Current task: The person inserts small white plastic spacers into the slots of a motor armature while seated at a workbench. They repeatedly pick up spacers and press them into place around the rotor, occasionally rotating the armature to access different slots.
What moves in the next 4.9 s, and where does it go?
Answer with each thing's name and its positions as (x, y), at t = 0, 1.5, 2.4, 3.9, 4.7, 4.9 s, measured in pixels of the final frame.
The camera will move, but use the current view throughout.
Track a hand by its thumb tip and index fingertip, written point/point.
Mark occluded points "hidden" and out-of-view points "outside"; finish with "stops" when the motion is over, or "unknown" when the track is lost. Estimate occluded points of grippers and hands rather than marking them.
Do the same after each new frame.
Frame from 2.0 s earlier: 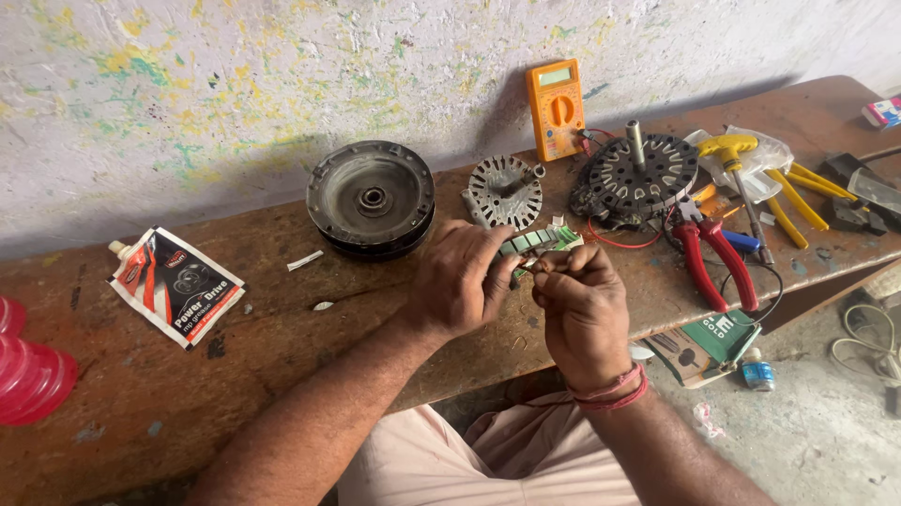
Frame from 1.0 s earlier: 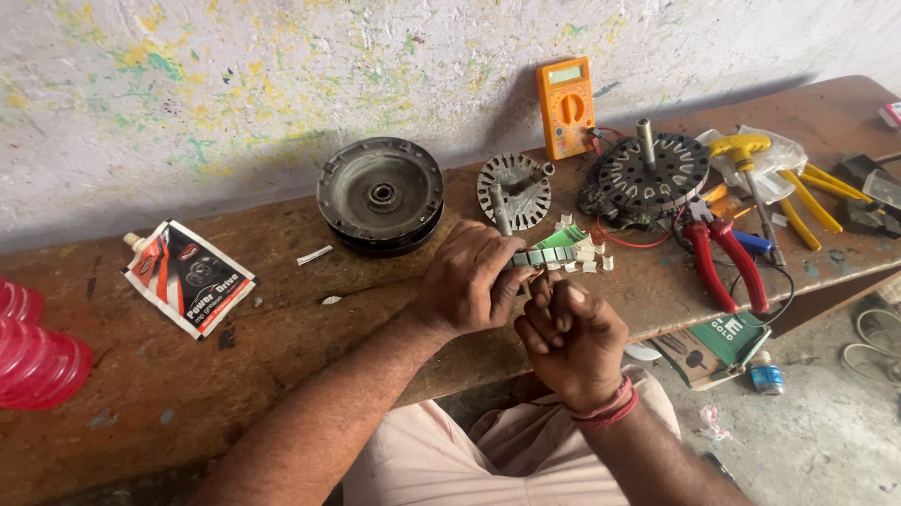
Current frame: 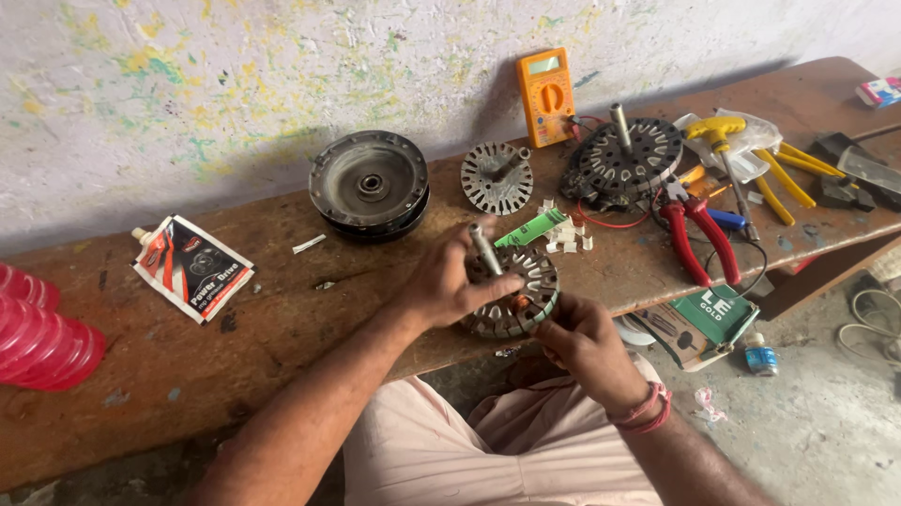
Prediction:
dark stator with white slot liners: (510, 292) (470, 258) stops
copper winding wire bundle: (522, 309) (493, 280) (508, 278) (508, 276) (483, 269) (504, 289)
left hand: (514, 281)/(489, 219) (464, 230)/(468, 211) stops
right hand: (534, 324)/(530, 319) (503, 322)/(512, 296) (529, 304)/(539, 300) (538, 269)/(534, 256) (485, 316)/(492, 312) (535, 307)/(534, 313)

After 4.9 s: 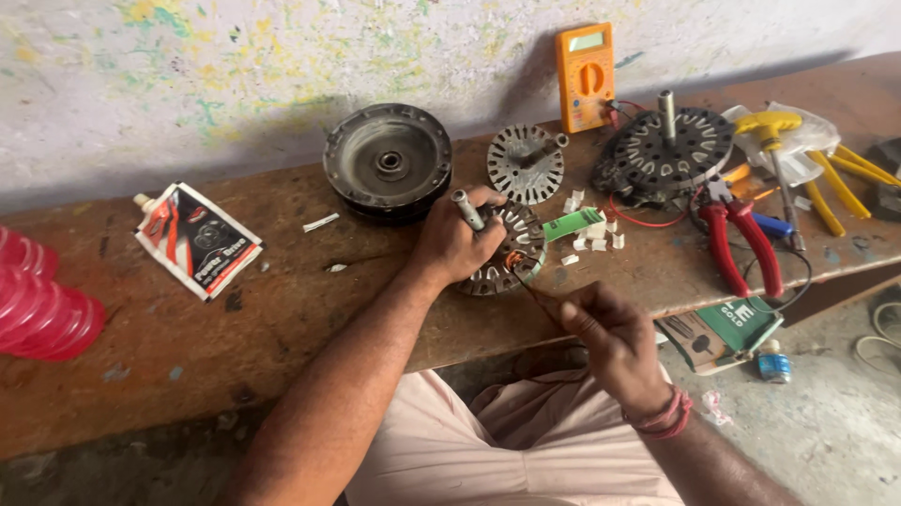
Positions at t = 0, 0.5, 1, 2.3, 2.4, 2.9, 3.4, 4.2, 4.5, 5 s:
copper winding wire bundle: (532, 288) (559, 288) (532, 272) (558, 288) (563, 288) (527, 280) (524, 282) (561, 293) (550, 298) (538, 305)
right hand: (565, 310)/(563, 316) (630, 276)/(630, 262) (554, 292)/(548, 282) (598, 311)/(597, 307) (611, 309)/(611, 303) (541, 291)/(546, 268) (548, 261)/(556, 265) (608, 317)/(609, 318) (614, 295)/(632, 268) (550, 265)/(555, 266)

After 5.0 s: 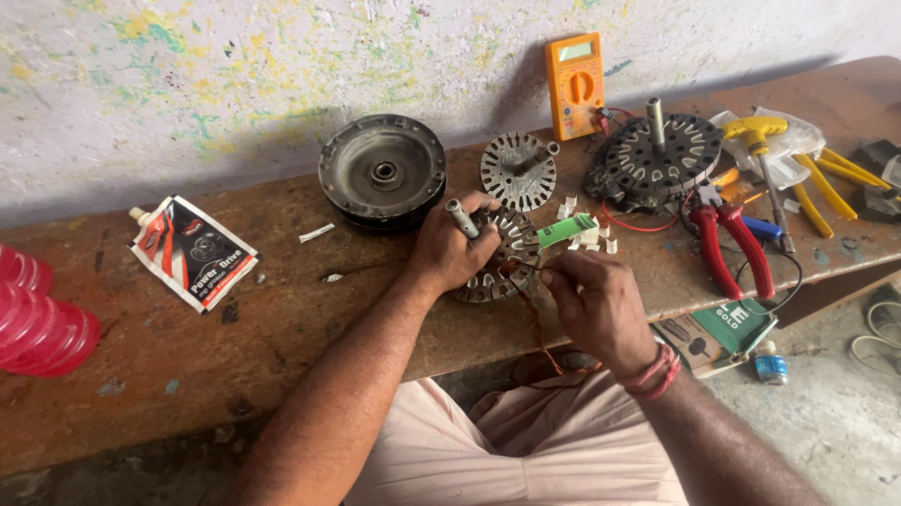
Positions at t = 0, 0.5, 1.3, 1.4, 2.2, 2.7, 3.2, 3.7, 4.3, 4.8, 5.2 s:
copper winding wire bundle: (535, 309) (539, 323) (539, 321) (538, 322) (543, 322) (541, 326) (537, 325) (532, 317) (548, 321) (536, 323) (515, 368)
right hand: (546, 270)/(551, 271) (566, 327)/(571, 325) (541, 275)/(540, 273) (548, 264)/(551, 262) (612, 308)/(615, 308) (542, 277)/(543, 275) (547, 255)/(551, 259) (545, 337)/(548, 333) (547, 292)/(558, 277) (550, 261)/(554, 262) (565, 352)/(569, 354)

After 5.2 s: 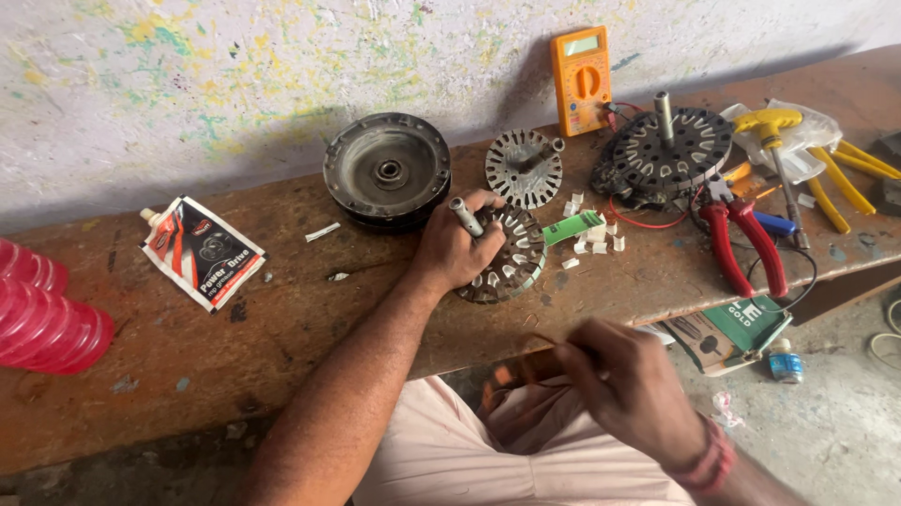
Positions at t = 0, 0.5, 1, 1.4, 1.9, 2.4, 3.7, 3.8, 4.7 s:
dark stator with white slot liners: (500, 254) (507, 258) (517, 278) (589, 404) (578, 425) (565, 358) (575, 370) stops
copper winding wire bundle: (518, 368) (611, 424) (572, 390) hidden hidden hidden hidden hidden hidden
bare grey slotted stator with shaft: (524, 169) (524, 169) (524, 169) (524, 169) (524, 169) (524, 169) (480, 249) (483, 250) (505, 235)
green sandpaper strip: (572, 226) (572, 226) (572, 226) (572, 226) (572, 226) (572, 226) (572, 226) (572, 226) (583, 175)
left hand: (497, 227)/(498, 202) (515, 229)/(507, 199) (523, 255)/(500, 198) (607, 421)/(589, 304) (532, 396)/(528, 343) (483, 317)/(467, 313) (458, 286)/(445, 287) (454, 284)/(440, 286) (494, 212)/(473, 195)
right hand: (569, 353)/(573, 355) (707, 411)/(702, 409) (629, 406)/(650, 384) (671, 411)/(620, 373) (610, 418)/(598, 420) (567, 353)/(574, 352) (482, 250)/(488, 245) (479, 255)/(487, 245) (586, 177)/(589, 172)

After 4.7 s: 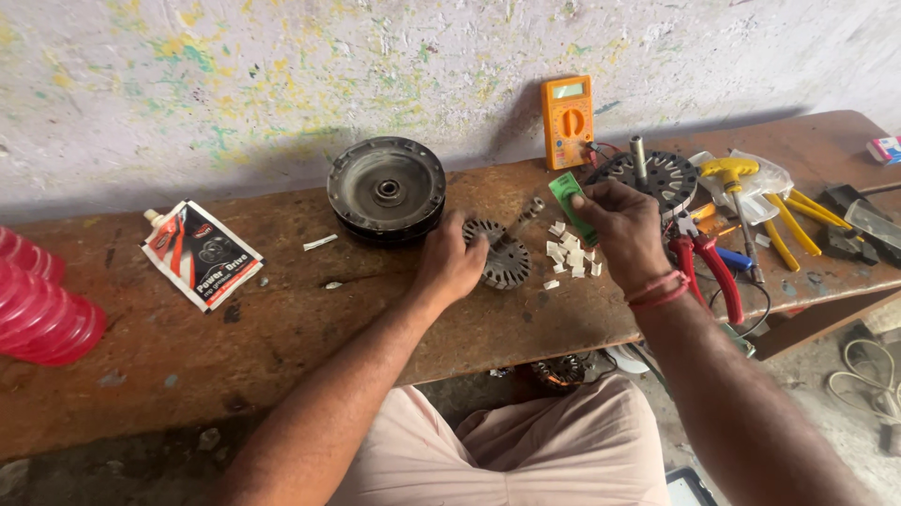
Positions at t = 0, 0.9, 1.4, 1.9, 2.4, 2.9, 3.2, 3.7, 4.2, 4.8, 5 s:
bare grey slotted stator with shaft: (497, 254) (510, 230) (514, 233) (519, 229) stops
green sandpaper strip: (570, 201) (509, 193) (516, 199) (529, 197) (515, 191) (518, 188) (524, 193) (523, 216) (518, 192) stops
left hand: (489, 230)/(470, 214) (501, 192)/(492, 203) (506, 193)/(496, 199) (509, 194)/(498, 200) (510, 193)/(502, 204) (505, 192)/(495, 199) stops
right hand: (573, 203)/(575, 199) (528, 209)/(536, 199) (539, 209)/(553, 212) (537, 202)/(554, 204) (537, 197)/(555, 201) (536, 201)/(552, 204) (541, 200)/(556, 202) (542, 213)/(549, 210) (533, 196)/(543, 197) (534, 203)/(542, 202) (537, 204)/(540, 201)

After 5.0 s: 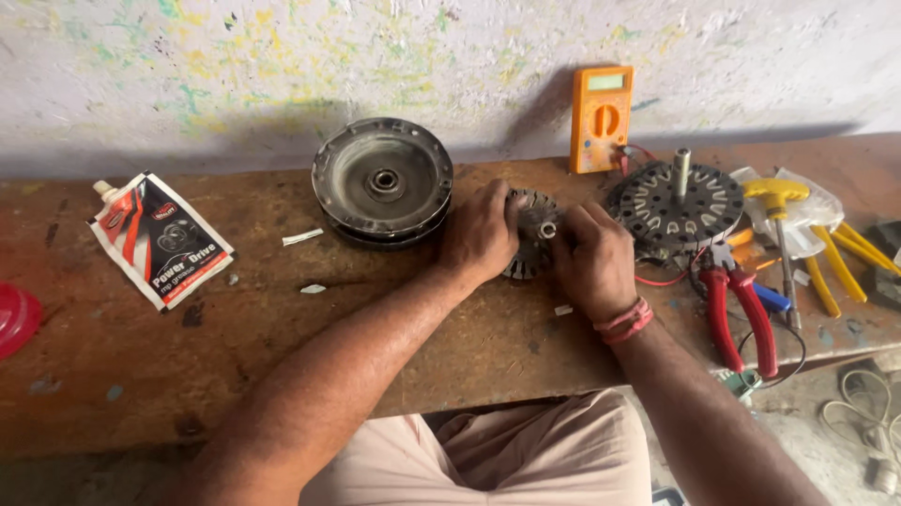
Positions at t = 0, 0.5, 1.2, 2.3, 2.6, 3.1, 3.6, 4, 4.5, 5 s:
right hand: (554, 216)/(559, 213) (558, 214)/(569, 218) (552, 209)/(563, 212) (564, 219)/(572, 222) (555, 217)/(569, 224) (557, 226)/(567, 230) (560, 219)/(570, 224) stops

